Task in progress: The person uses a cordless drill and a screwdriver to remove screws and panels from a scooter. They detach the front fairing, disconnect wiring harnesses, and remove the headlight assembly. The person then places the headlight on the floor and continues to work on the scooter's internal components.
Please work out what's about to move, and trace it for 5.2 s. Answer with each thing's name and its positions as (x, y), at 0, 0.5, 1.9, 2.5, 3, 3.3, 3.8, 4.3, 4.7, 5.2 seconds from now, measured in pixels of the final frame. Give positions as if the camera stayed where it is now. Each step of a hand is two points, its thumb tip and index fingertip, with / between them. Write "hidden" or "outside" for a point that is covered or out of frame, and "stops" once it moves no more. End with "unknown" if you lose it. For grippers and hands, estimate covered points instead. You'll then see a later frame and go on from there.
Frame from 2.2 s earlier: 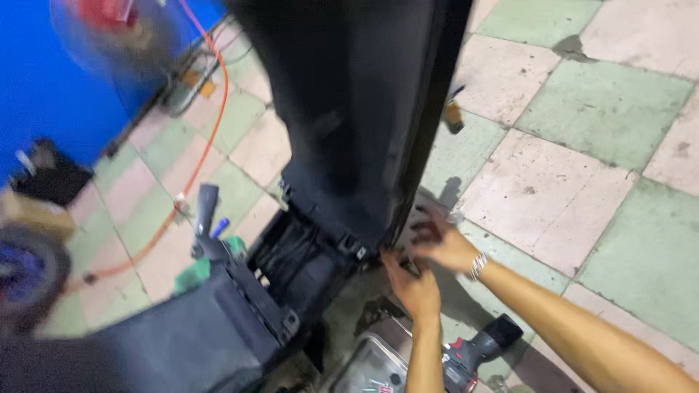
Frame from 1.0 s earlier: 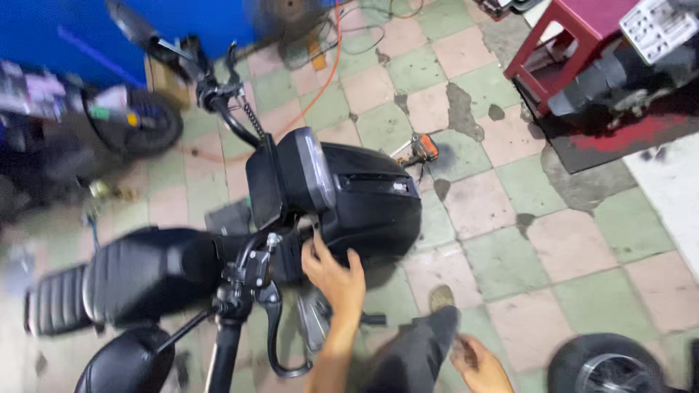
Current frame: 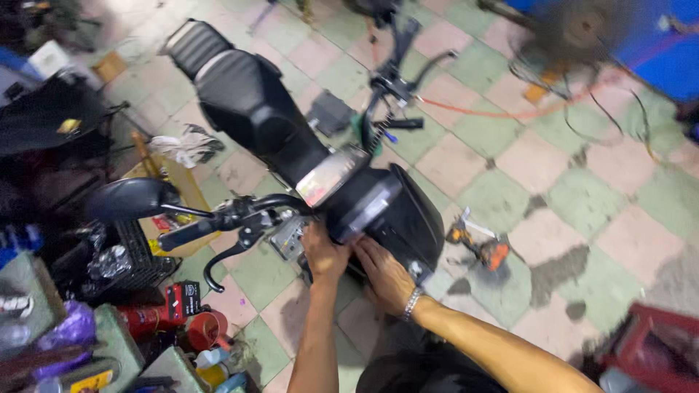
black scooter front fairing: (404, 224) (409, 224) (403, 244) (400, 239) (390, 225) (384, 226) (376, 227) (377, 227) (363, 238) (359, 241)
left hand: (355, 234)/(326, 216) (337, 218)/(322, 209) (301, 211)/(287, 215) (306, 229)/(294, 214) (257, 261)/(260, 265) (313, 245)/(314, 255) (322, 247)/(325, 247) (331, 260)/(328, 254) (323, 264)/(321, 256) (331, 263)/(329, 257)
right hand: (368, 287)/(363, 246) (355, 255)/(334, 220) (341, 252)/(313, 206) (318, 219)/(315, 213) (313, 225)/(309, 213) (320, 226)/(315, 210) (325, 223)/(326, 205) (336, 216)/(331, 200) (358, 218)/(349, 210) (368, 224)/(360, 212)

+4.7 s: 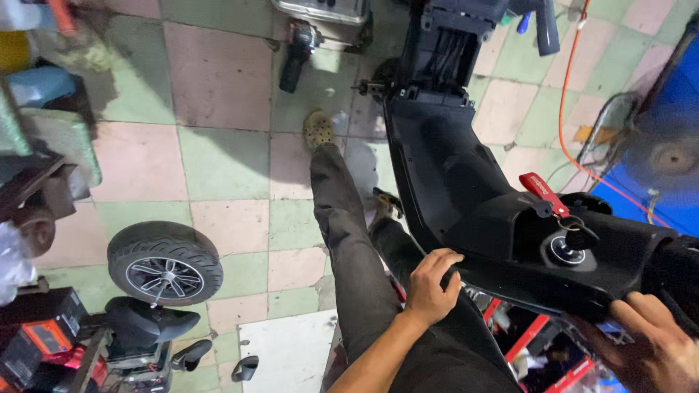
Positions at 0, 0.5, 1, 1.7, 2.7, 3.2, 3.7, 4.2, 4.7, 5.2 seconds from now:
yellow-handled screwdriver: hidden hidden hidden hidden (298, 7) (369, 133) (411, 238) (409, 249) (450, 233) (421, 274)
black scooter front fairing: (513, 289) (517, 294) (530, 293) (498, 314) (498, 314) (498, 314) (459, 315) (473, 301) (476, 301) (465, 310)
left hand: (457, 274)/(459, 257) (455, 270)/(457, 258) (517, 307)/(523, 277) (396, 249)/(391, 237) (305, 13)/(307, 2) (357, 143)/(361, 136) (400, 247)/(413, 245) (402, 251)/(413, 251) (435, 227)/(446, 234) (397, 264)/(423, 267)
right hand: (578, 326)/(588, 315) (580, 346)/(600, 340) (576, 315)/(614, 324) (508, 336)/(525, 301) (325, 156)/(333, 148) (416, 289)/(430, 306) (517, 293)/(564, 311) (523, 276)/(567, 291) (484, 259)/(522, 276) (407, 244)/(435, 265)

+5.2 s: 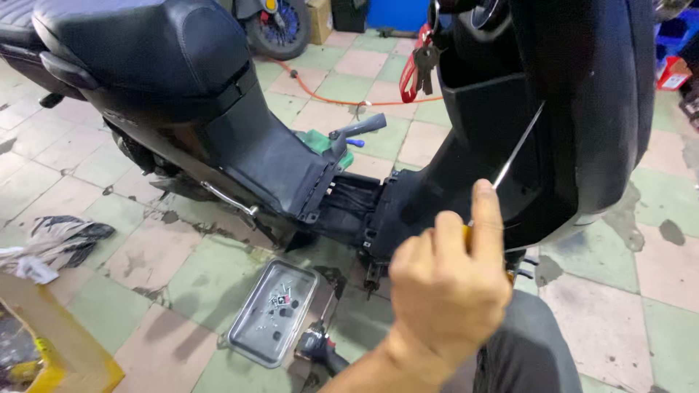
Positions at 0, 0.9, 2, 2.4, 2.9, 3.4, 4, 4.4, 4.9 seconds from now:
yellow-handled screwdriver: (491, 191) (458, 157) (672, 141) (517, 189) (384, 280) (399, 323) (522, 309) (476, 276) (480, 338)
black scooter front fairing: (601, 104) (613, 90) (611, 91) (624, 103) (606, 117) (587, 132) (592, 143) (574, 145) (573, 160)
left hand: (480, 238)/(474, 188) (431, 183)/(441, 161) (698, 300)/outside (543, 195)/(547, 186) (379, 305)/(374, 292) (392, 328)/(397, 329) (512, 289)/(505, 253) (473, 293)/(471, 298) (493, 324)/(492, 328)
right hand: (468, 223)/(508, 174) (490, 31)/outside (495, 7)/outside (482, 2)/outside unknown

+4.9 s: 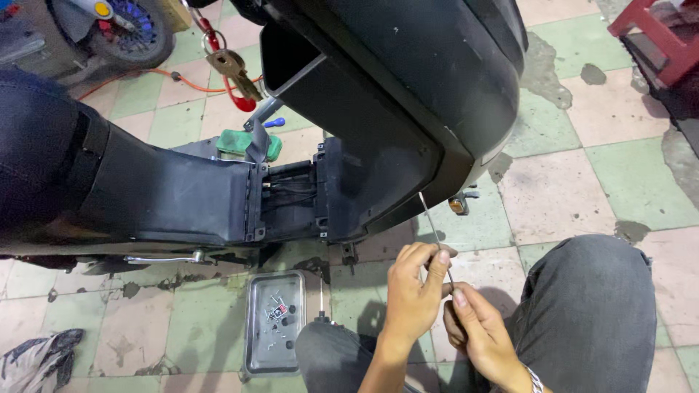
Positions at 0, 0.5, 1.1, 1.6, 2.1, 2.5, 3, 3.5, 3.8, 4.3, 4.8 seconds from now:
yellow-handled screwdriver: (446, 265) (415, 274) (463, 254) (457, 242) (398, 286) (477, 209) (457, 216) (481, 247) (428, 335) (408, 334) (462, 318)
black scooter front fairing: (448, 66) (448, 66) (448, 66) (448, 66) (431, 77) (487, 90) (395, 69) (371, 152) stops
left hand: (447, 255)/(450, 256) (411, 254)/(421, 267) (420, 218)/(392, 180) (413, 224)/(391, 192) (407, 250)/(368, 223) (437, 257)/(404, 244) (441, 272)/(437, 266) (403, 316)/(400, 321) (339, 293)/(329, 287) (288, 296)/(294, 297) (414, 307)/(417, 314)
right hand: (462, 297)/(440, 296) (399, 306)/(393, 291) (478, 273)/(459, 273) (442, 243)/(436, 229) (384, 302)/(370, 289) (425, 235)/(443, 209) (416, 232)/(436, 207) (458, 251)/(458, 247) (422, 342)/(417, 347) (399, 346)/(396, 348) (459, 320)/(456, 318)

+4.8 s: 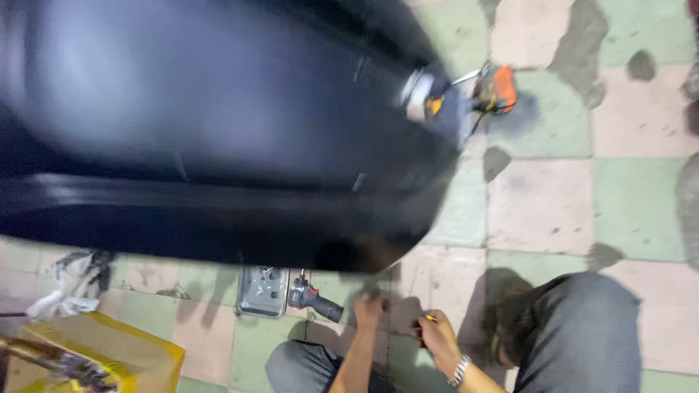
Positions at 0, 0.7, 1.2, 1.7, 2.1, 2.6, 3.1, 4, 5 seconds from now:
yellow-handled screwdriver: (421, 313) (560, 56) outside outside outside (171, 1) (312, 9) (302, 1) (309, 21)
black scooter front fairing: (240, 120) (344, 188) (364, 197) (366, 219) (367, 224) (356, 229) (361, 186) (383, 199) (397, 175)
left hand: (385, 291)/(387, 297) (197, 133)/(71, 212) (240, 61)/(187, 106) (104, 250)/(122, 274) (129, 259)/(144, 305) (136, 30)/(113, 69) outside outside outside
right hand: (418, 315)/(416, 312) (541, 72)/(531, 123) outside outside outside/(167, 2) (222, 8)/(182, 22) outside/(340, 14) outside (302, 20)/(316, 25)

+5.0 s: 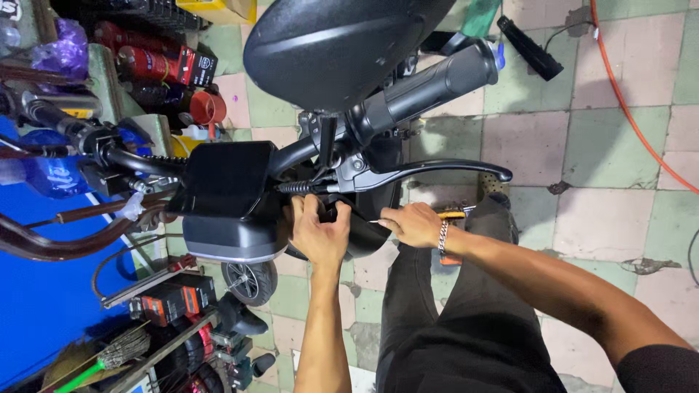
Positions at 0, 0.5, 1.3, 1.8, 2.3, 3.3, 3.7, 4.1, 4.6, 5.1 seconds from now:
yellow-handled screwdriver: (388, 223) (383, 216) (440, 251) (416, 222) (404, 194) (414, 202) (412, 237) (401, 255) (433, 217) (426, 240)
right hand: (382, 223)/(392, 223) (378, 223)/(386, 224) (452, 270)/(456, 278) (428, 224)/(437, 229) (413, 188)/(430, 192) (424, 198)/(436, 207) (423, 238)/(430, 251) (401, 266)/(408, 278) (448, 236)/(456, 229) (429, 243)/(431, 242)

